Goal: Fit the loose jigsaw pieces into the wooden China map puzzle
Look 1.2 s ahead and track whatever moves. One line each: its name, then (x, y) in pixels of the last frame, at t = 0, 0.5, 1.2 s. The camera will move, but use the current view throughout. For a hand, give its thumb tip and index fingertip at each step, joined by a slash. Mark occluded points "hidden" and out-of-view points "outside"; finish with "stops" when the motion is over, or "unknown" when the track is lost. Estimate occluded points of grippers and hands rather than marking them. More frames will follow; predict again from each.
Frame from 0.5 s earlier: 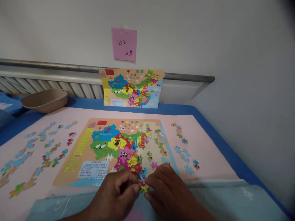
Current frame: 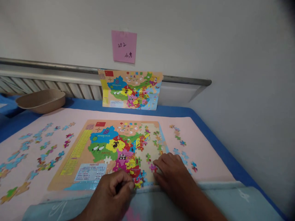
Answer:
pink jigsaw piece: (153, 168) (149, 178) (147, 181)
right hand: (156, 171)/(153, 169) (154, 176)/(150, 177) (154, 180)/(149, 182)

